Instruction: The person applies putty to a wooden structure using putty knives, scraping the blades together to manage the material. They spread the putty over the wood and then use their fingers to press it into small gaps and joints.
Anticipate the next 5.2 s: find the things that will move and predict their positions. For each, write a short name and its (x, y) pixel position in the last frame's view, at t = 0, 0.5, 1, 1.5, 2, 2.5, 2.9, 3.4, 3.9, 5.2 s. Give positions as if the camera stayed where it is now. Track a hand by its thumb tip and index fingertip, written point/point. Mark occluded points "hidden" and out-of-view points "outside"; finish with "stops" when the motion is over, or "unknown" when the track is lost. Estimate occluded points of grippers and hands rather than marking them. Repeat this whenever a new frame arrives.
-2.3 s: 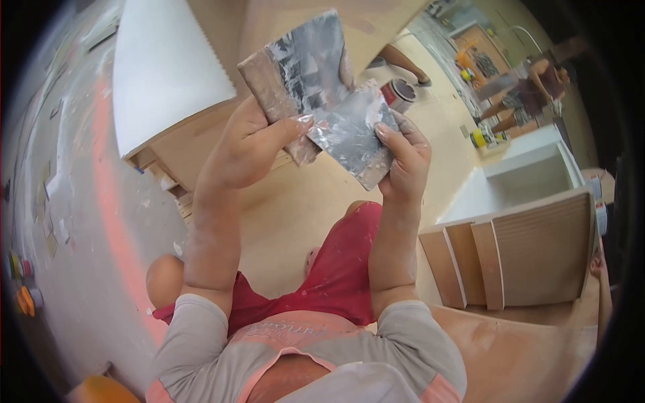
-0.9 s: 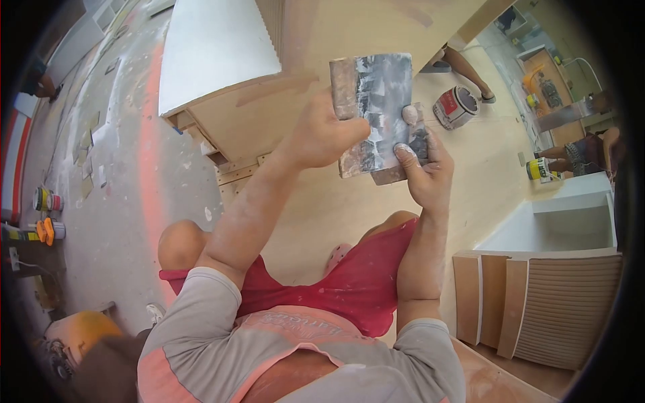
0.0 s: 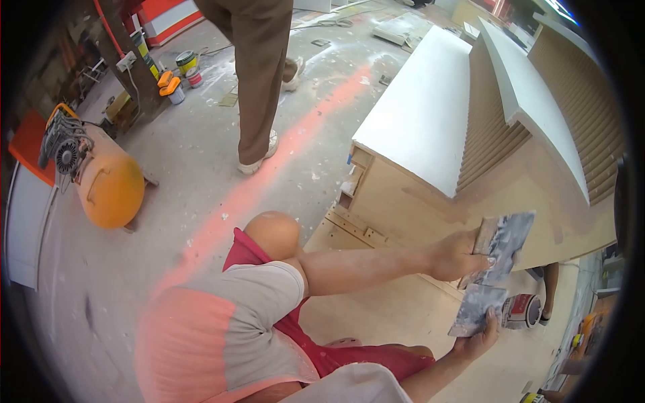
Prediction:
wide putty scraper with wooden grip: (504, 245) (466, 268) (464, 238) (459, 292) (487, 272) (489, 271) (489, 269) (479, 267) (487, 258) (478, 246)
small metal scraper blade: (478, 309) (471, 297) (467, 304) (483, 309) (513, 307) (488, 309) (498, 302) (443, 306) hidden (494, 289)
left hand: (490, 258)/(501, 243) (465, 278)/(474, 263) (468, 224)/(468, 244) (470, 280)/(466, 285) (484, 272)/(489, 251) (479, 275)/(488, 247) (480, 270)/(488, 246) (473, 267)/(481, 243) (482, 250)/(489, 243) (474, 250)/(478, 228)
right hand: (492, 312)/(494, 299) (487, 292)/(486, 280) (485, 295)/(478, 281) (499, 312)/(502, 292) (502, 317)/(516, 319) (482, 303)/(502, 294) (481, 302)/(504, 292) (465, 297)/(469, 286) (484, 290)/(493, 282) (470, 285)/(479, 278)

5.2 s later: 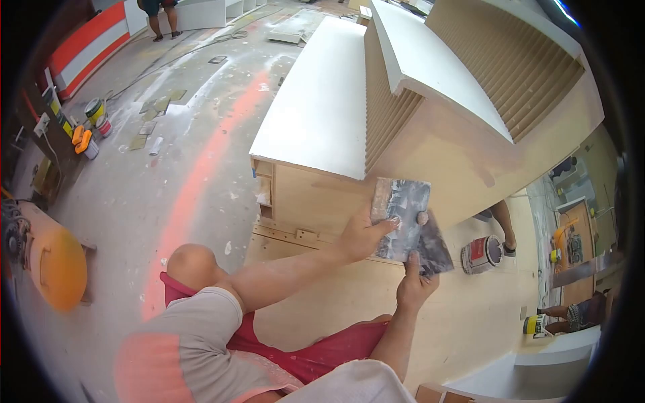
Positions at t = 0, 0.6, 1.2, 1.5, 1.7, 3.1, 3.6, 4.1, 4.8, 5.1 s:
wide putty scraper with wooden grip: (400, 217) (407, 231) (405, 222) (398, 204) (390, 193) (381, 266) (390, 210) (396, 220) (403, 233) (403, 234)
small metal scraper blade: (433, 250) (404, 269) (405, 267) (432, 260) (430, 268) (424, 260) (354, 267) (401, 261) (445, 251) (435, 256)
left hand: (396, 222)/(395, 199) (395, 239)/(401, 207) (397, 227)/(402, 202) (389, 211)/(392, 186) (383, 201)/(385, 181) (380, 261)/(383, 250) (375, 241)/(402, 228) (412, 254)/(413, 245) (402, 230)/(401, 217) (401, 231)/(400, 218)
right hand: (406, 254)/(415, 245) (397, 269)/(401, 257) (401, 267)/(405, 256) (442, 264)/(443, 255) (442, 267)/(442, 256) (441, 259)/(438, 253) (374, 262)/(370, 254) (421, 262)/(416, 252) (429, 257)/(456, 249) (417, 261)/(438, 248)

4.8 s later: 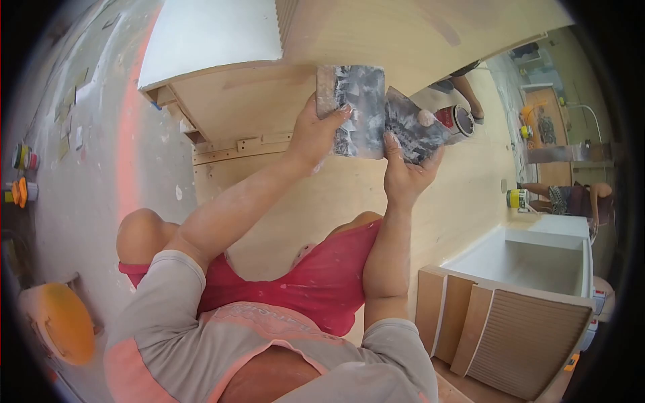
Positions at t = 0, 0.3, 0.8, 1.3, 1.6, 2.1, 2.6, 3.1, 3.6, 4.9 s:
wide putty scraper with wooden grip: (351, 111) (351, 113) (370, 126) (373, 97) (407, 126) (398, 144) (312, 171) (352, 166) (351, 171) (395, 138)
small metal scraper blade: (413, 126) (402, 134) (360, 182) (415, 172) (398, 168) (460, 166) (536, 134) (451, 138) (434, 152) (401, 139)
open red-labelled putty can: (453, 124) (453, 124) (453, 124) (453, 124) (453, 124) (453, 124) (453, 124) (453, 124) (437, 137) (429, 205)
left hand: (349, 107)/(344, 92) (347, 109)/(342, 93) (358, 120)/(354, 103) (367, 97)/(361, 81) (387, 133)/(387, 126) (362, 136)/(364, 134) (284, 171)/(288, 177) (337, 154)/(328, 162) (327, 168)/(322, 172) (360, 177)/(343, 152)
right hand: (394, 136)/(428, 123) (379, 143)/(403, 123) (368, 162)/(368, 155) (428, 168)/(427, 159) (415, 160)/(414, 153) (475, 167)/(474, 160) (545, 138)/(542, 133) (463, 132)/(455, 137) (446, 148)/(440, 153) (395, 155)/(384, 145)

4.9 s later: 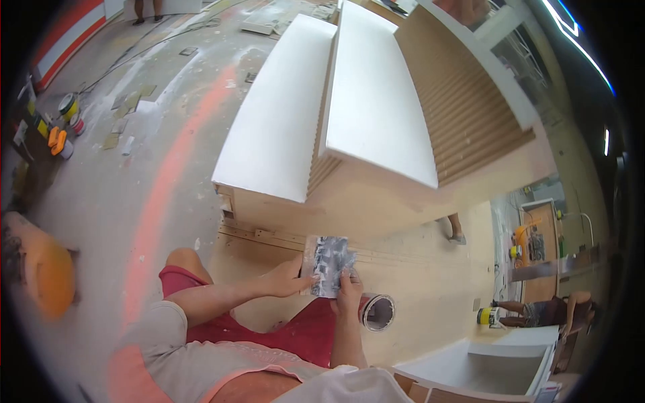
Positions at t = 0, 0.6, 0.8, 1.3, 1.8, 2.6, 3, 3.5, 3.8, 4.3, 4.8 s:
wide putty scraper with wooden grip: (326, 265) (328, 315) (384, 353) (453, 402) outside outside outside stops
small metal scraper blade: (350, 262) (384, 292) (465, 331) hidden hidden hidden hidden hidden hidden hidden hidden
left hand: (316, 277)/(313, 262) (263, 303)/(263, 289) (264, 317)/(255, 302) (237, 387)/(212, 370) (366, 224)/(355, 222) (452, 299)/(433, 296) (528, 349)/(512, 352) (567, 338)/(558, 343) (561, 320)/(559, 318) (586, 280)/(580, 259) (601, 272)/(596, 276)
right hand: (343, 270)/(340, 263) (385, 303)/(369, 304) (468, 348)/(445, 348) outside outside outside (534, 395)/(541, 391) (558, 340)/(563, 332) (550, 326)/(554, 323) (599, 290)/(583, 273) unknown

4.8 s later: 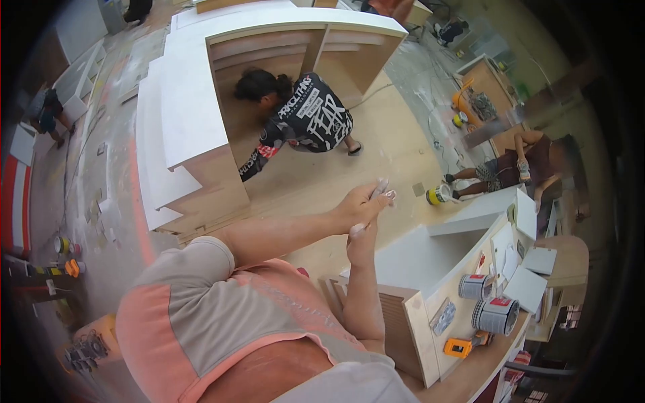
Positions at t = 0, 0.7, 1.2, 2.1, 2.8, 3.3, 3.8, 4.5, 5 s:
left hand: (388, 200)/(394, 199) (362, 220)/(358, 223) (347, 224)/(351, 221) (330, 242)/(336, 236) (314, 257)/(324, 253) (306, 251)/(310, 248) (308, 255)/(311, 257) (309, 251)/(309, 252) (306, 237)/(309, 236)
right hand: (354, 226)/(376, 188) (333, 242)/(346, 220) (328, 256)/(344, 223) (349, 252)/(340, 242) (327, 261)/(320, 260) (301, 257)/(307, 257) (303, 264)/(304, 259) (306, 256)/(308, 256) (298, 246)/(303, 243)

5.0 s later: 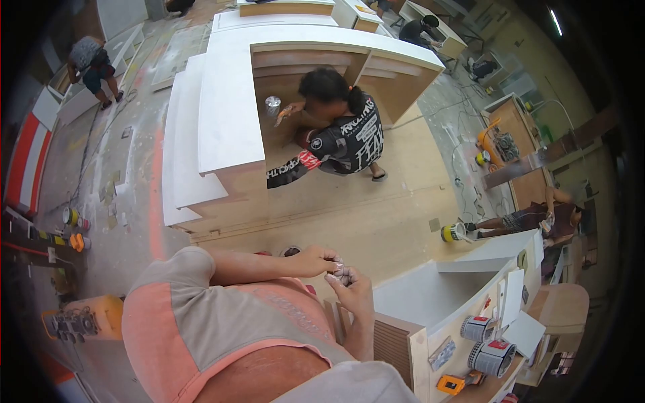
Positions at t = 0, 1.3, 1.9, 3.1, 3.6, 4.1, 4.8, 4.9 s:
left hand: (338, 268)/(340, 267) (305, 232)/(307, 225) (306, 234)/(306, 242) (285, 240)/(285, 245) (276, 224)/(284, 229) (285, 225)/(285, 228) (365, 263)/(367, 260) (380, 263)/(380, 261)
right hand: (330, 277)/(335, 275) (300, 244)/(302, 231) (302, 250)/(302, 241) (281, 248)/(278, 243) (272, 229)/(272, 225) (284, 228)/(283, 224) (374, 261)/(368, 258) (389, 264)/(384, 260)

